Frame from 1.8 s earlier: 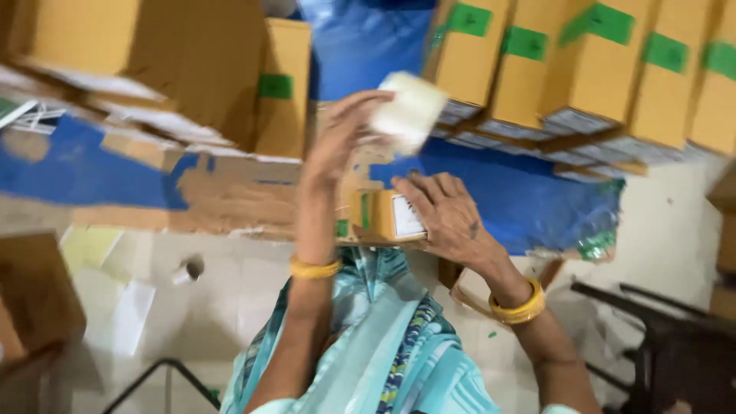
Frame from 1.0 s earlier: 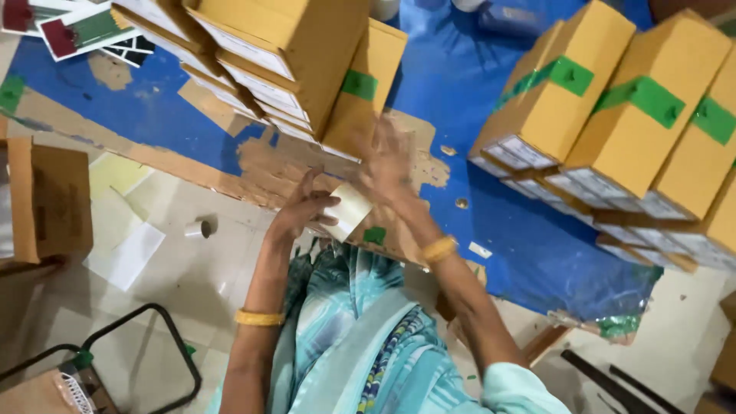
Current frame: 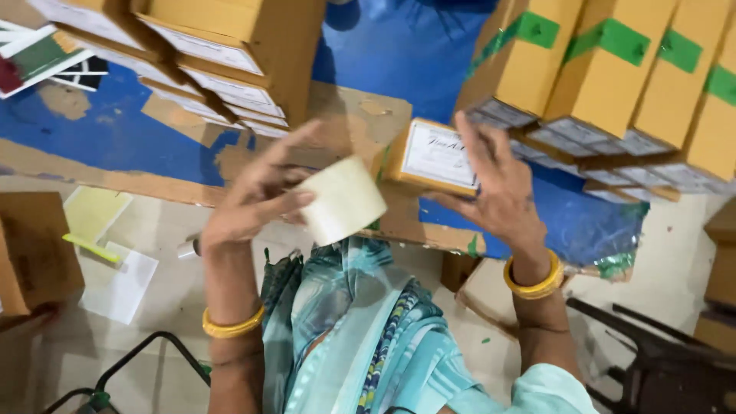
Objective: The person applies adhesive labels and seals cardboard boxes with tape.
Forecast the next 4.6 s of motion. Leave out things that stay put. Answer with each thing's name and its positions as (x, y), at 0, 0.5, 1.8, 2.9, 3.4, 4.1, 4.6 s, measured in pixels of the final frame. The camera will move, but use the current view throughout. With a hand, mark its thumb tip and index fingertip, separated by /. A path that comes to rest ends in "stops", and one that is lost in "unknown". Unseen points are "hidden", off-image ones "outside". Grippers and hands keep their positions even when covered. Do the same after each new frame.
clear tape roll: (342, 200) (443, 223) (470, 189) (442, 172) (451, 165) (474, 149) (489, 81)
small metal blade: (459, 221) (459, 221) (459, 221) (446, 208) (472, 191) (445, 204) (460, 200)
yellow labelled cardboard box: (431, 159) (425, 178) (405, 170) (411, 162) (411, 162) (411, 162) (396, 173)
left hand: (315, 201)/(317, 126) (400, 209)/(429, 132) (372, 143)/(365, 153) (439, 178)/(441, 157) (455, 162)/(480, 150) (469, 145)/(489, 147) (452, 71)/(474, 52)
right hand: (424, 192)/(452, 115) (433, 233)/(462, 155) (472, 197)/(468, 166) (445, 211)/(452, 201) (475, 200)/(478, 188) (444, 202)/(445, 194) (381, 206)/(400, 142)

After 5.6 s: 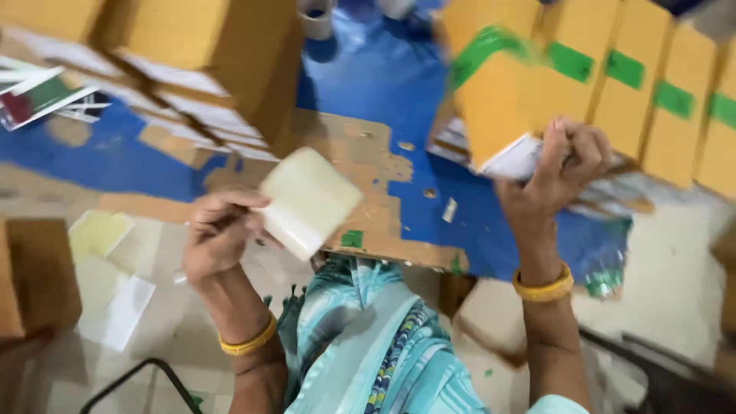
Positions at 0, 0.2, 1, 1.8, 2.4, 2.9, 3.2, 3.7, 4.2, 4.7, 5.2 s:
clear tape roll: (308, 201) (305, 220) (331, 224) (358, 234) (444, 236) (481, 228) (469, 222) (454, 205) (434, 197) (439, 193) (434, 197)
yellow labelled cardboard box: (495, 90) (528, 55) (541, 118) stops
yellow labelled cardboard box: (190, 40) (190, 40) (341, 28) (415, 200) (386, 179) (409, 197) (412, 196) (407, 190) (384, 199) stops
left hand: (249, 217)/(256, 195) (265, 228)/(265, 181) (317, 218)/(313, 149) (305, 226)/(308, 153) (384, 204)/(388, 196) (380, 169)/(371, 178) (387, 168)/(377, 178) (384, 160)/(375, 157) (436, 204)/(432, 186) (443, 201)/(446, 186) (445, 187)/(453, 192)
right hand: (497, 154)/(545, 121) (485, 148)/(513, 103) (365, 94)/(368, 51) (420, 244)/(441, 167) (455, 228)/(489, 204) (480, 237)/(494, 206) (466, 237)/(471, 207) (448, 213)/(451, 183) (456, 224)/(464, 222) (455, 224)/(458, 217) (452, 227)/(456, 221)

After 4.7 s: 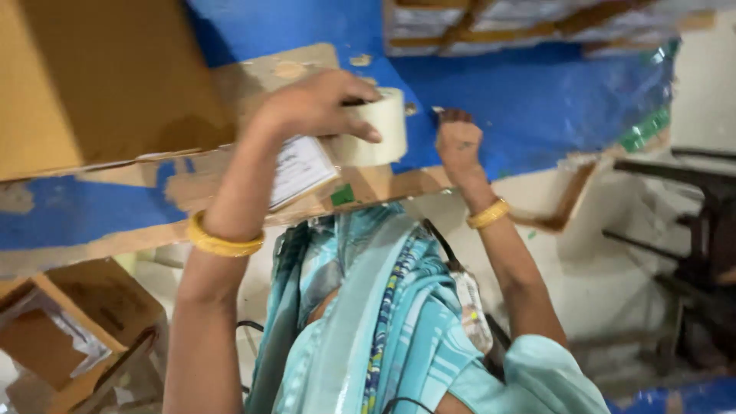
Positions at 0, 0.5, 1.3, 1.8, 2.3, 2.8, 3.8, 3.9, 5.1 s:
clear tape roll: (370, 128) (367, 135) (361, 127) (365, 105) (397, 88) (342, 36) (278, 81) (282, 103) (177, 210)
small metal blade: (438, 110) (438, 115) (340, 129) (371, 154) (381, 163) (391, 173) hidden hidden hidden
yellow labelled cardboard box: (301, 169) (301, 169) (301, 169) (301, 169) (301, 169) (300, 174) (341, 189) (349, 198) (226, 24)
left hand: (376, 139)/(382, 111) (374, 118)/(390, 118) (378, 97)/(379, 116) (368, 95)/(379, 105) (359, 98)/(380, 97) (258, 39)/(285, 30) (258, 97)/(266, 83) (264, 114)/(273, 103) (156, 237)/(99, 182)
right hand: (444, 128)/(446, 118) (444, 131)/(446, 122) (355, 137)/(353, 123) (382, 159)/(378, 145) (402, 148)/(400, 138) (304, 214)/(300, 135) (358, 219)/(370, 156) (377, 231)/(381, 176) (106, 26)/outside

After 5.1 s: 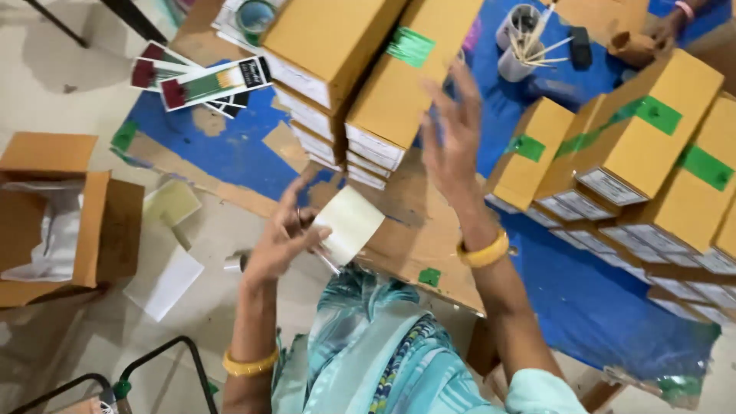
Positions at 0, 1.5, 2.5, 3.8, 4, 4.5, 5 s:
clear tape roll: (347, 224) (379, 260) (519, 300) (492, 265) (490, 262) (503, 264) (503, 260)
yellow labelled cardboard box: (408, 75) (493, 252) (477, 252) (468, 266) stops
left hand: (325, 234)/(310, 175) (355, 260)/(371, 198) (474, 247)/(469, 250) (527, 223)/(519, 204) (497, 259)/(486, 230) (509, 262)/(496, 237) (508, 248)/(521, 254)
right hand: (426, 115)/(427, 84) (491, 278)/(537, 237) (550, 305)/(585, 302) (497, 277)/(517, 239) (496, 280)/(510, 252) (489, 285)/(493, 276) (512, 273)/(514, 262)

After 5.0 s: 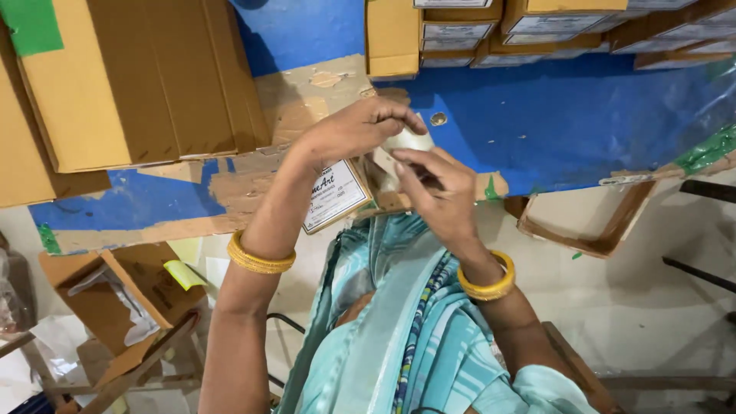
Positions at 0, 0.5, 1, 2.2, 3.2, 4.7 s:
clear tape roll: (403, 147) (392, 130) (418, 67) (364, 47) (278, 228) (384, 252)
small metal blade: hidden (394, 188) (426, 158) stops
yellow labelled cardboard box: (336, 193) (336, 193) (332, 194) (341, 215) (379, 32) (379, 32)
left hand: (400, 131)/(423, 127) (394, 124)/(415, 115) (358, 83)/(374, 65) (322, 68)/(328, 36) (252, 237)/(222, 181) (304, 264)/(315, 179)
right hand: (405, 164)/(402, 150) (404, 192)/(396, 182) (372, 179)/(365, 143) (358, 246)/(336, 175) (221, 153)/(170, 118) (402, 227)/(418, 163)

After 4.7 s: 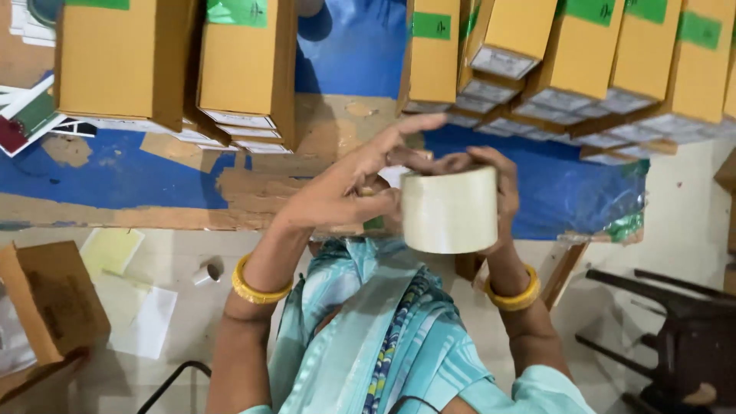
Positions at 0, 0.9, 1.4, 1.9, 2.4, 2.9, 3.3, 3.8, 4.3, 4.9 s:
clear tape roll: (450, 207) (478, 173) (437, 168) (430, 170) (429, 164) (425, 164) (421, 160) (441, 127) (431, 51) (427, 70)
small metal blade: (437, 177) (437, 177) (437, 178) (436, 178) (436, 179) (453, 163) (427, 132) (431, 171) (446, 172) (446, 172)
yellow labelled cardboard box: (393, 178) (381, 148) (380, 152) (370, 157) (370, 157) (370, 157) (370, 157) (370, 157) (355, 169) (362, 181)
left hand: (390, 201)/(436, 120) (343, 137)/(340, 151) (343, 136)/(342, 150) (450, 129)/(438, 106) (432, 168)/(432, 151) (434, 147)/(450, 152) (441, 142)/(445, 153) (439, 121)/(455, 119) (394, 43)/(410, 24) (392, 64)/(409, 49)
right hand: (452, 200)/(476, 149) (485, 196)/(476, 156) (445, 187)/(425, 156) (439, 189)/(448, 138) (435, 187)/(439, 177) (445, 174)/(447, 162) (419, 159)/(417, 144) (432, 189)/(428, 179) (343, 196)/(366, 133) (348, 210)/(354, 146)

